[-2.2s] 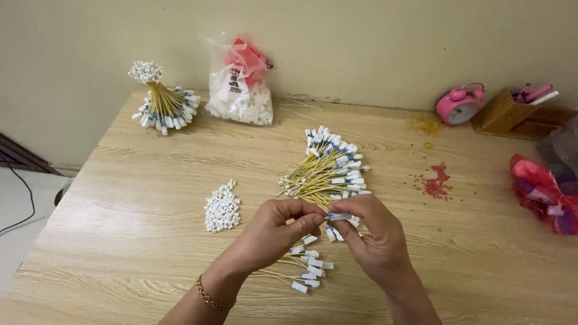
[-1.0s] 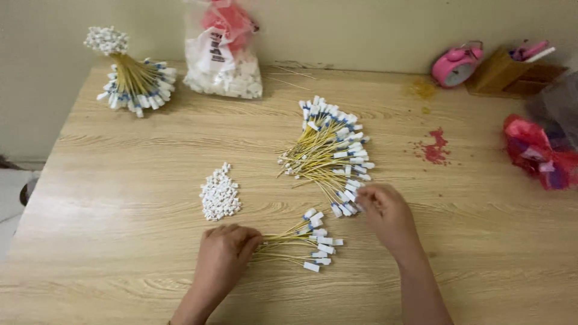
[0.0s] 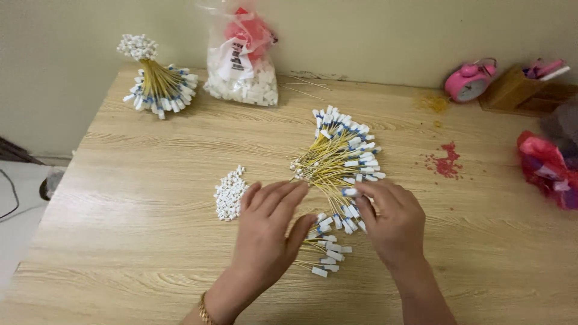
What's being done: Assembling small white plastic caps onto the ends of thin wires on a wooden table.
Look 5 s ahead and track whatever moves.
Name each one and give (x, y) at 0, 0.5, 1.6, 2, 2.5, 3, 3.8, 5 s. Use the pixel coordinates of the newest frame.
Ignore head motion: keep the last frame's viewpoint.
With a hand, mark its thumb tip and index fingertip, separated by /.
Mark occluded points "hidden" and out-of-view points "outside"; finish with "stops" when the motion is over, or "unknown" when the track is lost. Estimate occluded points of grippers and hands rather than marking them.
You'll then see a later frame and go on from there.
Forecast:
yellow wire with white connector: (332, 187) (314, 211) (296, 208) (294, 212) (299, 206) (301, 201) (297, 204) (296, 206)
left hand: (313, 214)/(305, 187) (309, 214)/(315, 213) (288, 215)/(292, 213) (284, 215)/(288, 216) (231, 173)/(232, 168) (244, 172)/(241, 172) (274, 204)/(282, 198) (280, 205)/(287, 206)
right hand: (357, 196)/(360, 184) (327, 220)/(327, 201) (302, 208)/(299, 212) (298, 213)/(297, 216) (299, 208)/(299, 212) (301, 203)/(300, 207) (298, 205)/(300, 210) (299, 208)/(301, 212)

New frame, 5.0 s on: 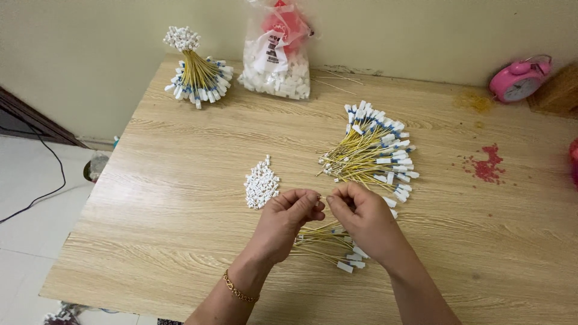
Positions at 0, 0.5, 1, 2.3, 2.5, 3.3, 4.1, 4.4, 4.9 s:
yellow wire with white connector: hidden hidden hidden hidden hidden (373, 182) (366, 204) (337, 221) hidden
left hand: (311, 196)/(318, 197) (311, 194)/(318, 201) (309, 197)/(317, 195) (315, 204)/(316, 194) (314, 204)/(316, 197) (312, 219)/(311, 207) (334, 207)/(335, 202) (307, 218)/(307, 212) (308, 226)/(308, 209)
right hand: (331, 200)/(333, 205) (331, 199)/(333, 204) (330, 202)/(334, 209) (327, 207)/(331, 213) (323, 208)/(326, 215) (389, 192)/(393, 191) (408, 205)/(401, 201) (383, 218)/(380, 214) (386, 189)/(388, 183)

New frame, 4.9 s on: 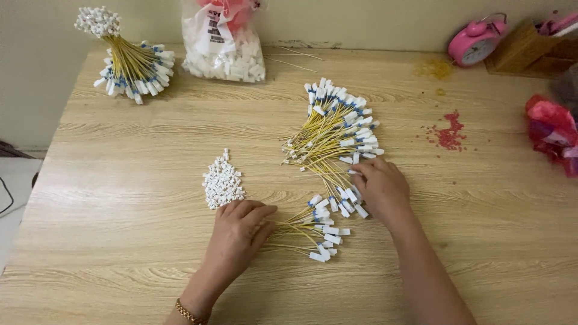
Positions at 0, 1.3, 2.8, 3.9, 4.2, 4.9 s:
yellow wire with white connector: (325, 176) (329, 183) (285, 194) (273, 167) (272, 165) (269, 168)
left hand: (273, 226)/(272, 208) (292, 187)/(297, 187) (275, 194)/(280, 196) (219, 152)/(219, 155) (225, 151)/(217, 154) (250, 171)/(254, 164)
right hand: (354, 175)/(355, 168) (366, 191)/(372, 174) (290, 199)/(288, 197) (274, 168)/(276, 174) stops

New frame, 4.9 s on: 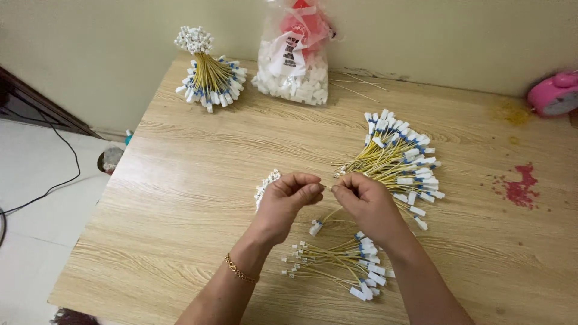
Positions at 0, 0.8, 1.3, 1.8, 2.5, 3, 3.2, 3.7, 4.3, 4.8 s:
yellow wire with white connector: (332, 188) (337, 201) (337, 203) (336, 206) (337, 208) (336, 205) (337, 203) (337, 204) (316, 244) hidden
small white plastic cap: (321, 186) (327, 201) (328, 203) (328, 205) (328, 205) (328, 203) (329, 201) (330, 202) (303, 238) hidden
left hand: (314, 187)/(318, 181) (317, 200)/(328, 197) (318, 202)/(327, 198) (320, 205)/(329, 201) (319, 204)/(327, 199) (318, 204)/(322, 196) (318, 201)/(324, 193) (323, 203)/(328, 196) (298, 243)/(302, 238) (318, 231)/(307, 228)
right hand: (335, 189)/(336, 195) (340, 205)/(344, 211) (341, 207)/(345, 212) (341, 211)/(344, 213) (340, 213)/(345, 218) (337, 210)/(342, 215) (340, 207)/(342, 210) (338, 209)/(343, 213) (326, 248)/(330, 247) (348, 239)/(351, 235)

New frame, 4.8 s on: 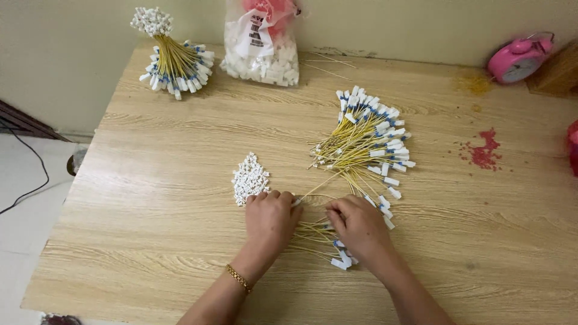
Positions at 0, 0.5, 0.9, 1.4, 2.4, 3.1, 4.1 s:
small bunch of capped yellow wires: (316, 237) (316, 237) (316, 237) (316, 237) (336, 238) (351, 243) (508, 238)
yellow wire with white connector: (318, 188) (326, 189) (314, 222) hidden hidden hidden hidden
yellow wire with white connector: (323, 196) (323, 196) (323, 196) (338, 194) hidden hidden hidden
left hand: (300, 207)/(289, 205) (320, 221)/(309, 212) (292, 236)/(295, 234) (314, 195)/(310, 195) (325, 246)/(334, 230) (344, 248)/(346, 233) (330, 192)/(328, 189)
right hand: (329, 211)/(332, 208) (323, 208)/(318, 217) (329, 232)/(330, 226) (386, 192)/(390, 184) (378, 206)/(389, 188) (350, 260)/(351, 240) (421, 200)/(426, 187)

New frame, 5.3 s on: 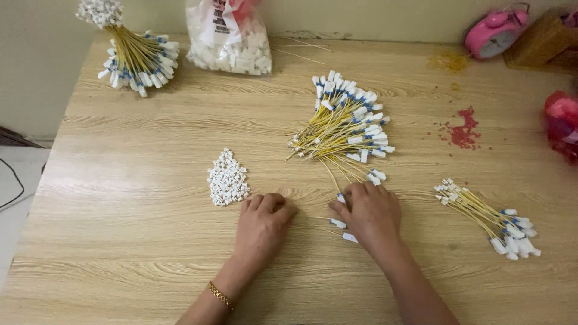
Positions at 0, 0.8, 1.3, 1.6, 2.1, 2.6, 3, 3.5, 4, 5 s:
yellow wire with white connector: (332, 177) (332, 210) (319, 193) (301, 192) (298, 190) (299, 190) (293, 194) (298, 190) (301, 186) (295, 189)
small white plastic cap: hidden hidden hidden hidden hidden hidden hidden hidden (238, 179) (285, 189)
left hand: (286, 216)/(293, 210) (331, 220)/(332, 199) (275, 202)/(278, 205) (295, 195)/(299, 197) (287, 193)/(296, 189) (286, 193)/(291, 189) (280, 198)/(285, 201) (248, 174)/(243, 169) (251, 173)/(248, 171) (276, 192)/(282, 185)
right hand: (335, 202)/(349, 195) (342, 219)/(351, 208) (358, 195)/(360, 185) (304, 197)/(306, 187) (303, 192)/(303, 192) (301, 192)/(301, 194) (294, 198)/(298, 198) (298, 192)/(300, 198) (299, 189)/(301, 195) (295, 191)/(299, 197)

